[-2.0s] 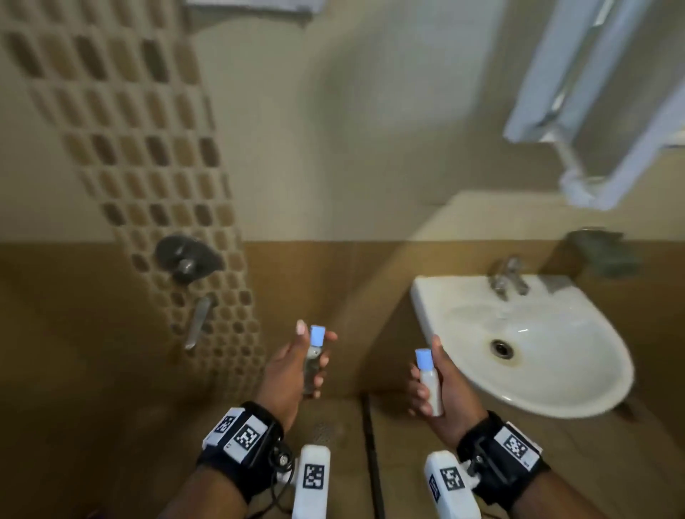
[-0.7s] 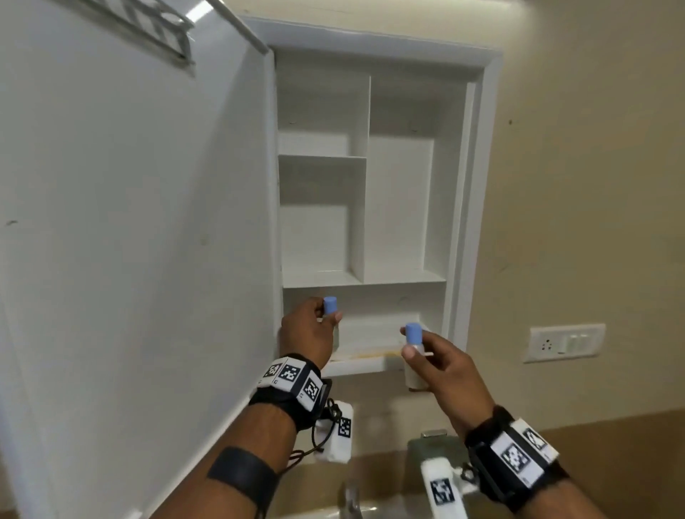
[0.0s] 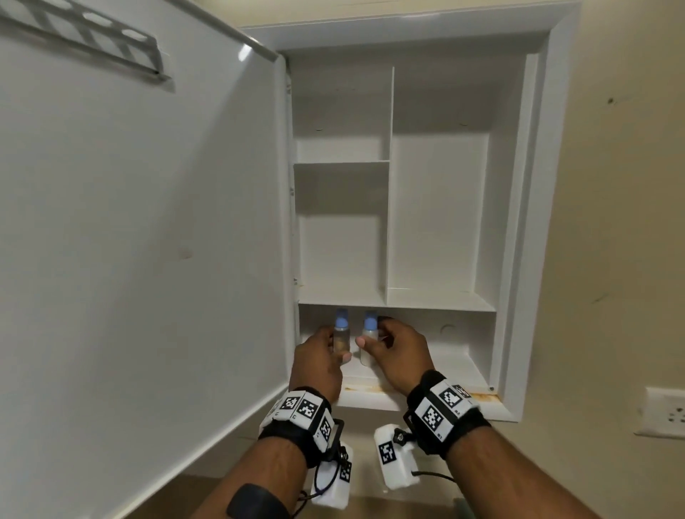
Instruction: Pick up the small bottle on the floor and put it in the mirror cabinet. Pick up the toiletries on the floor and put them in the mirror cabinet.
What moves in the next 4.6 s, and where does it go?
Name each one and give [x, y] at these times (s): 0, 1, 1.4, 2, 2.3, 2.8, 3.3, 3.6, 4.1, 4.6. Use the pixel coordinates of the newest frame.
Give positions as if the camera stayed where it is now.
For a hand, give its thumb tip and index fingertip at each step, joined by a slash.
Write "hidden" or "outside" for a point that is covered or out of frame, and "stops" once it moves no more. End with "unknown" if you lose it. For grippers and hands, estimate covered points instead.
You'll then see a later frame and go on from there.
left hand: [339, 356]/[344, 339] [336, 391]/[315, 354] outside unknown
right hand: [360, 337]/[366, 326] [353, 352]/[385, 318] [365, 369]/[384, 348] outside unknown

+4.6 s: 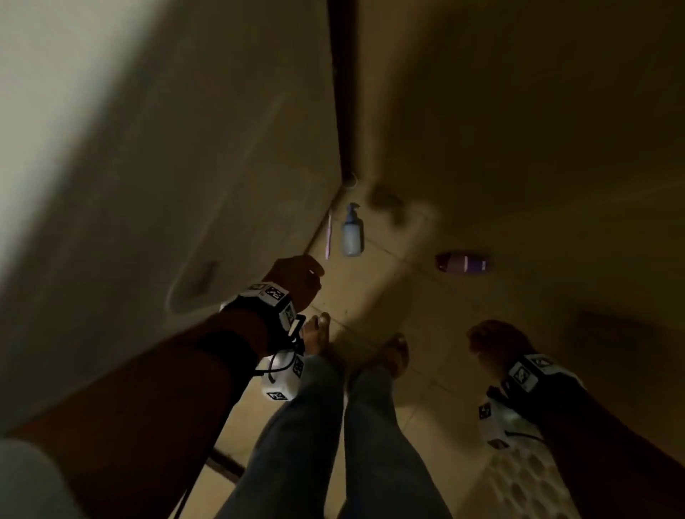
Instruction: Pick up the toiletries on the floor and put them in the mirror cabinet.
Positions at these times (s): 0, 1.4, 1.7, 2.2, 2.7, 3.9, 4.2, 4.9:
blue pump bottle: [352, 232] [362, 261] [371, 263] [413, 262] [654, 398] hidden hidden hidden
purple Fiama shower gel bottle: [462, 262] [462, 273] [428, 290] [470, 290] outside hidden hidden hidden
left hand: [312, 280]/[319, 278] [369, 277]/[355, 263] [376, 281]/[367, 267] [440, 285]/[424, 263] unknown
right hand: [471, 331]/[474, 327] [437, 272]/[450, 269] [429, 278]/[433, 279] [488, 272]/[457, 272] outside unknown

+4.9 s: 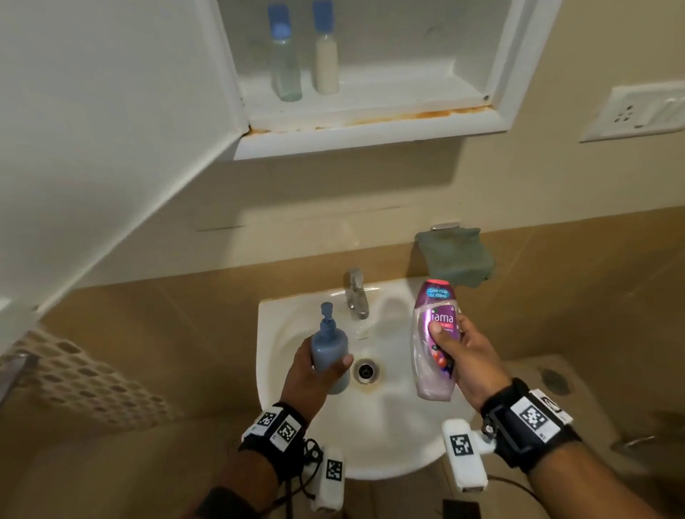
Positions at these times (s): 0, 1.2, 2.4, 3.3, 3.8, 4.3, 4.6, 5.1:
blue pump bottle: [330, 351] [312, 295] hidden hidden hidden [316, 297] stops
purple Fiama shower gel bottle: [435, 340] [395, 297] outside outside outside outside outside hidden
left hand: [349, 356]/[329, 335] [322, 310]/[300, 290] outside [410, 21]/outside [394, 45]/outside [378, 191]/[358, 122] [300, 360]/[288, 343] outside
right hand: [432, 329]/[431, 314] [391, 276]/[392, 272] outside outside outside [445, 28]/[444, 10] [353, 242]/[350, 242] outside

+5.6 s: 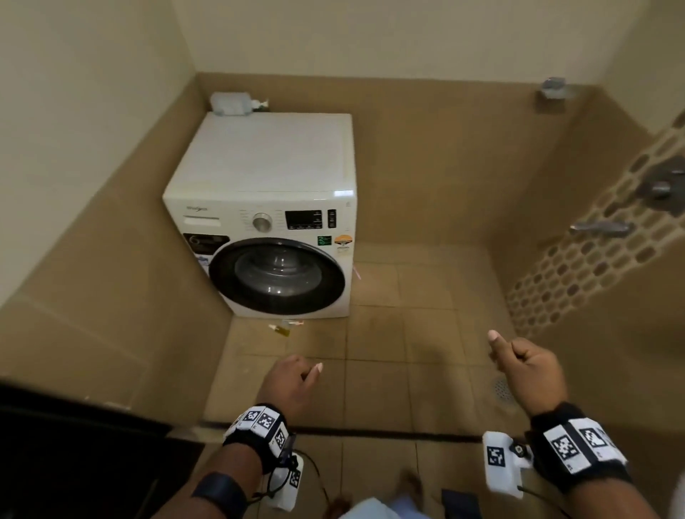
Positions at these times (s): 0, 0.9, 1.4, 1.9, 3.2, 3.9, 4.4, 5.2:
small yellow spray bottle: [279, 330] [279, 330] [279, 330] [279, 330] [260, 372] [184, 247] [258, 158] [514, 300]
small clear bottle with pink pump: [294, 322] [294, 322] hidden hidden [270, 340] [226, 209] [351, 150] outside
left hand: [320, 364]/[313, 383] [256, 319]/[257, 315] [223, 316]/[228, 315] [252, 360]/[256, 354] [244, 354]/[256, 355] [171, 198]/[184, 202] [245, 88]/[266, 118] [585, 272]/[543, 300]
right hand: [492, 337]/[494, 368] [360, 296]/[360, 295] [289, 303]/[288, 303] [277, 331]/[284, 326] [265, 337]/[265, 332] [222, 199]/[219, 204] [339, 123]/[337, 135] outside/[616, 517]

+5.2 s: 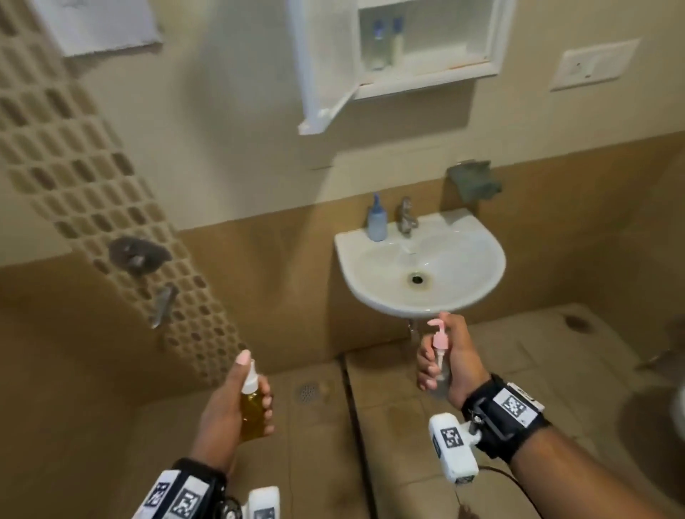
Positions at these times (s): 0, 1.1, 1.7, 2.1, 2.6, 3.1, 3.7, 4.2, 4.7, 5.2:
small yellow spray bottle: [250, 403] [425, 23] outside outside stops
small clear bottle with pink pump: [441, 358] [489, 46] outside outside outside outside outside outside stops
left hand: [252, 354]/[272, 390] outside outside outside outside [372, 0]/outside outside outside outside [417, 11]/[401, 5]
right hand: [440, 311]/[436, 358] outside/[482, 30] outside outside outside outside outside outside outside [494, 17]/outside

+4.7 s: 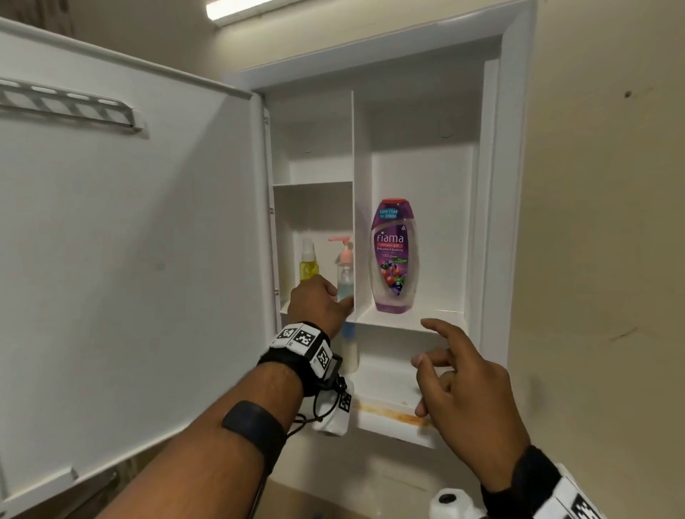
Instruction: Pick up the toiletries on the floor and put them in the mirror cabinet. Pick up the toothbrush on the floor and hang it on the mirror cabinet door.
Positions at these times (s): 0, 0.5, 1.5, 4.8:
left hand: [351, 298]/[334, 295] [317, 347]/[309, 330] unknown
right hand: [423, 357]/[421, 318] [397, 417]/[397, 382] outside outside

